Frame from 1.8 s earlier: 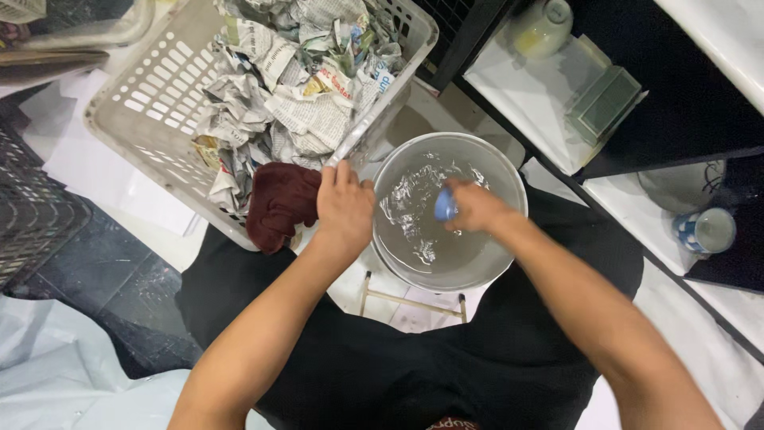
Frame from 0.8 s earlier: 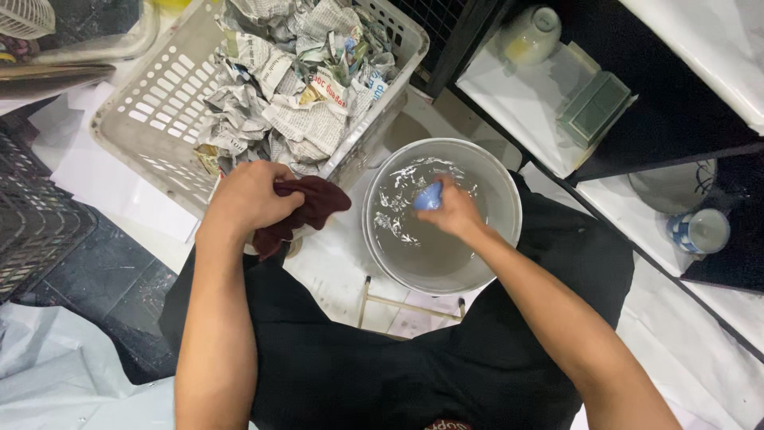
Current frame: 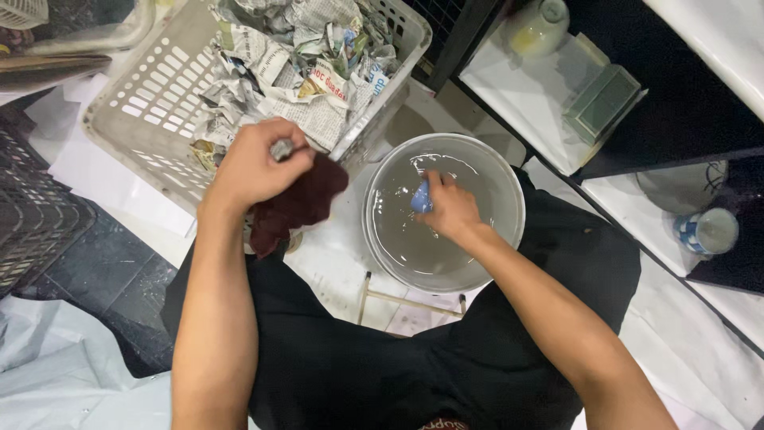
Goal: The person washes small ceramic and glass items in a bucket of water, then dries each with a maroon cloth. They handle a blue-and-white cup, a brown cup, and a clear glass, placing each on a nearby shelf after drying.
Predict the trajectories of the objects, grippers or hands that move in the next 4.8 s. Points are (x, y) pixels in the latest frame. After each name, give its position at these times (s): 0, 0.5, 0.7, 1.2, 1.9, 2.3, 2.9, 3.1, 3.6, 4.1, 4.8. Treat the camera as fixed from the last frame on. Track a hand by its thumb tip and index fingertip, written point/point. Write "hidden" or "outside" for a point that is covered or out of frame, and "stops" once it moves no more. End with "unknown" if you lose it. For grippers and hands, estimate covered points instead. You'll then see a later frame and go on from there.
blue-and-white ceramic cup: (421, 197) (419, 183) (431, 164) (449, 175) (428, 189) (409, 181) (404, 176) (415, 174) (435, 179) (427, 186) (427, 185)
maroon cloth: (298, 201) (322, 119) (351, 121) (483, 90) (436, 154) (462, 192) (416, 152) (439, 145) (423, 152) (406, 162) (400, 167)
left hand: (308, 157)/(298, 148) (244, 126)/(267, 77) (269, 156)/(279, 101) (383, 155)/(372, 109) (424, 184)/(434, 159) (418, 173)/(430, 162) (399, 175)/(412, 139) (407, 185)/(419, 139) (413, 181)/(420, 172) (426, 198)/(424, 166) (421, 189)/(434, 175)
right hand: (418, 221)/(428, 174) (403, 207)/(427, 167) (405, 186)/(433, 140) (417, 222)/(469, 150) (404, 237)/(452, 124) (442, 147)/(422, 171) (451, 216)/(431, 196) (421, 199)/(444, 126) (452, 131)/(445, 151) (425, 158)/(425, 148) (401, 222)/(406, 163)

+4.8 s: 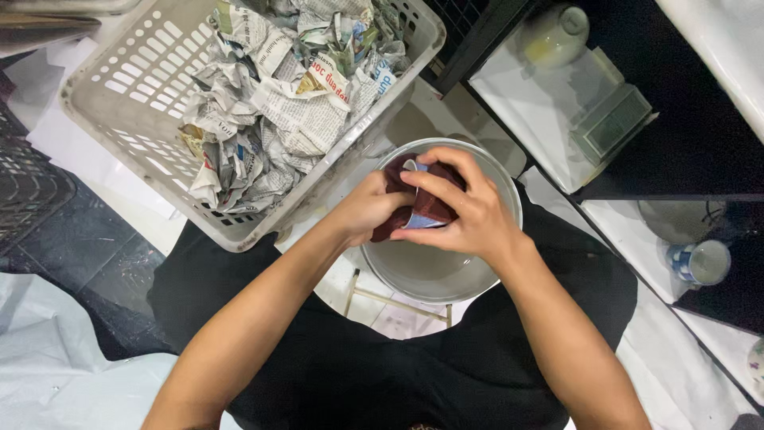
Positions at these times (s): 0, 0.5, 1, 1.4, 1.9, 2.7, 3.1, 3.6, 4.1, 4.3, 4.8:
blue-and-white ceramic cup: (425, 197) (419, 199) (413, 193) (413, 193) (412, 186) (423, 182) (507, 171) (445, 189) (441, 196) (435, 193) (424, 207)
maroon cloth: (402, 199) (395, 190) (387, 172) (383, 180) (380, 183) (387, 204) (377, 171) (404, 203) (402, 207) (406, 208) (401, 183)
left hand: (418, 199)/(433, 185) (418, 197)/(428, 190) (408, 194)/(418, 180) (404, 195)/(416, 178) (407, 195)/(413, 183) (401, 184)/(407, 190) (329, 145)/(376, 141) (406, 215)/(422, 194) (404, 212)/(411, 200) (404, 224)/(414, 213) (401, 171)/(408, 180)
right hand: (395, 235)/(406, 176) (394, 234)/(429, 166) (399, 237)/(424, 162) (398, 229)/(426, 167) (402, 226)/(421, 159) (408, 224)/(429, 152) (518, 230)/(513, 122) (430, 223)/(440, 165) (436, 183)/(414, 185) (448, 173)/(422, 180) (401, 221)/(424, 157)

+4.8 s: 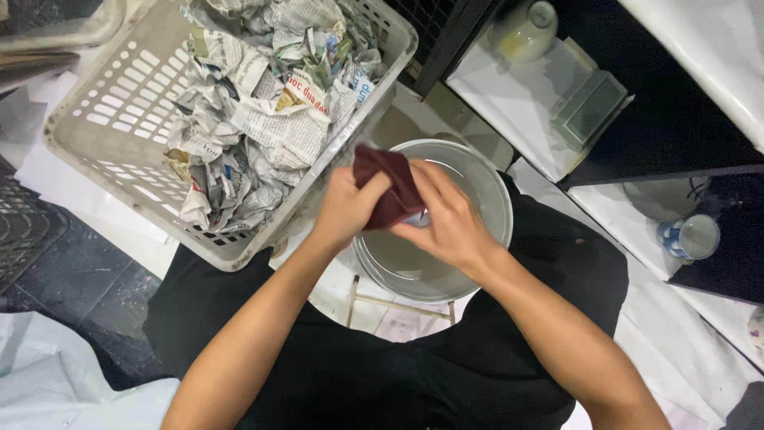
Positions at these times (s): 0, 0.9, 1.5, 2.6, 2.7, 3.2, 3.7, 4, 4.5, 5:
blue-and-white ceramic cup: (412, 209) (407, 193) (424, 195) (542, 226) (591, 255) outside outside outside outside hidden
maroon cloth: (388, 188) (375, 176) (375, 188) (394, 209) (404, 205) outside (657, 339) (632, 320) (684, 335) (508, 214)
left hand: (387, 176)/(396, 184) (385, 170)/(400, 167) (386, 199)/(389, 170) (402, 177)/(411, 170) (425, 216)/(421, 203) (737, 348)/(763, 344) (658, 321)/(661, 330) (629, 303)/(633, 312) (699, 285)/(758, 327) (467, 203)/(477, 189)
right hand: (390, 225)/(406, 161) (404, 220)/(406, 159) (403, 226)/(417, 160) (471, 255)/(503, 180) (499, 281)/(539, 210) (744, 421)/outside outside (735, 261)/outside (739, 350)/(686, 311) (568, 212)/(551, 194)

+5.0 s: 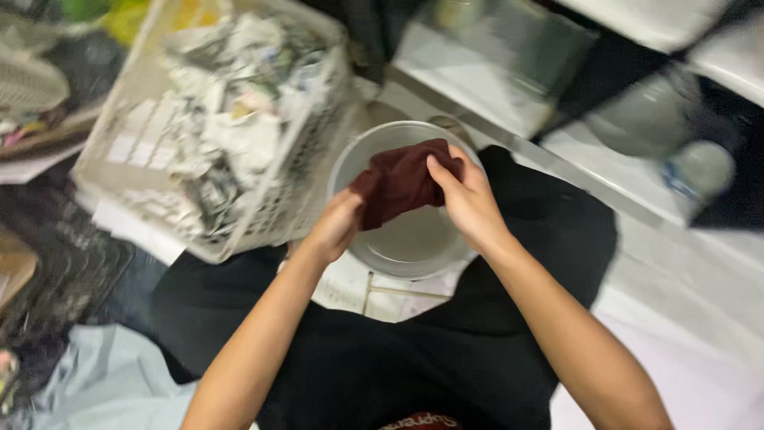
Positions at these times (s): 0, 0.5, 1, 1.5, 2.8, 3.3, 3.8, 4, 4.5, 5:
maroon cloth: (402, 182) (361, 216) (365, 211) (348, 210) (337, 206) (368, 193) (353, 191) (357, 189) (364, 198) (358, 194)
left hand: (367, 187)/(381, 170) (352, 243)/(354, 241) (364, 247)/(361, 245) (368, 247)/(359, 240) (369, 214)/(357, 188) (344, 205)/(347, 178) (347, 201)/(346, 169) (344, 199)/(345, 173) (380, 223)/(358, 178) (362, 198)/(366, 186)
right hand: (434, 159)/(424, 148) (372, 212)/(377, 204) (383, 217)/(385, 211) (347, 213)/(352, 199) (312, 216)/(304, 203) (384, 171)/(380, 161) (367, 219)/(359, 174) (378, 199)/(373, 183) (374, 205)/(360, 187) (367, 229)/(358, 176)

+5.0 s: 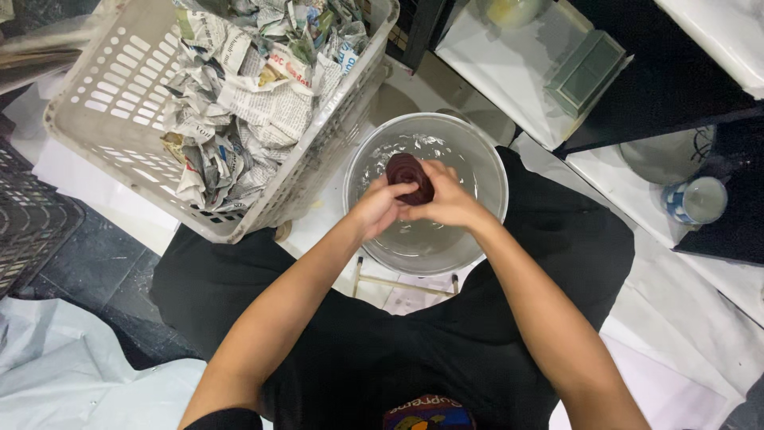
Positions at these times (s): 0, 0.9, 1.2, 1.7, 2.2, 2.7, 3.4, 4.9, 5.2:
maroon cloth: (408, 178) (424, 206) (411, 218) (429, 186) (419, 218) (412, 214) (394, 224) (376, 249) (384, 247)
left hand: (412, 184)/(415, 172) (411, 217)/(428, 189) (407, 223)/(408, 216) (404, 188)/(420, 158) (407, 230)/(408, 211) (408, 228)/(413, 206) (400, 219)/(462, 160) (350, 270)/(387, 290) (390, 183)/(357, 220)
right hand: (407, 217)/(414, 160) (419, 231)/(421, 224) (418, 222)/(420, 208) (420, 196)/(418, 195) (414, 243)/(415, 238) (417, 223)/(422, 199) (399, 246)/(399, 258) (445, 289)/(412, 300) (402, 275)/(390, 269)

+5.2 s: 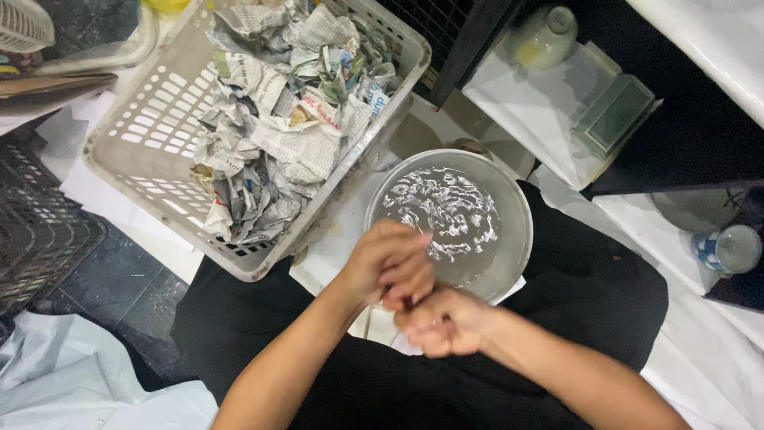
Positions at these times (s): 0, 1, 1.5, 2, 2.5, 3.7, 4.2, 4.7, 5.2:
maroon cloth: (406, 299) (406, 251) (415, 235) (428, 218) (426, 225) (407, 203) (363, 209) (324, 207) (308, 211)
left hand: (417, 241)/(382, 274) (398, 211)/(399, 226) (393, 208)/(403, 216) (401, 191)/(415, 201) (415, 188)/(421, 198) (408, 211)/(387, 202) (329, 217)/(334, 195) (311, 223)/(296, 211) (399, 263)/(415, 245)
right hand: (420, 325)/(407, 317) (408, 261)/(415, 232) (416, 247)/(426, 217) (424, 244)/(438, 201) (423, 247)/(434, 208) (418, 221)/(429, 204) (408, 239)/(411, 222) (352, 277)/(347, 257) (447, 245)/(437, 228)

